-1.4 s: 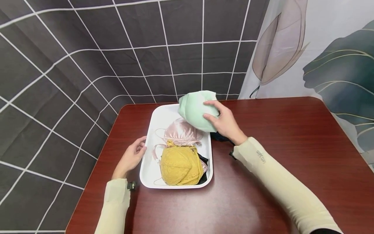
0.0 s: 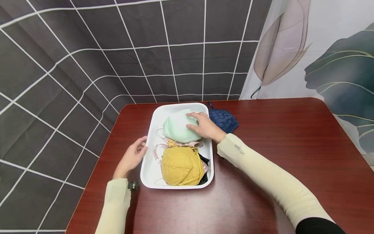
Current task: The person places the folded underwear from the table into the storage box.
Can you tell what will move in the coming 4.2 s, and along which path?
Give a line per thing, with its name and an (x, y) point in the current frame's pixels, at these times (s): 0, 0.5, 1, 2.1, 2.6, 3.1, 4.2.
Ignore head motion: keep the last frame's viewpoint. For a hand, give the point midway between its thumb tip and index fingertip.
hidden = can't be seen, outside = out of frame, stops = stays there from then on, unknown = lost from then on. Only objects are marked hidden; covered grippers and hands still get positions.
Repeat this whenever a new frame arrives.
navy blue lace folded bra: (223, 120) (223, 120) (223, 125) (221, 127) (223, 125) (224, 107) (175, 114)
right hand: (189, 120) (210, 110) (232, 114) (223, 122) (224, 118) (230, 102) (184, 111)

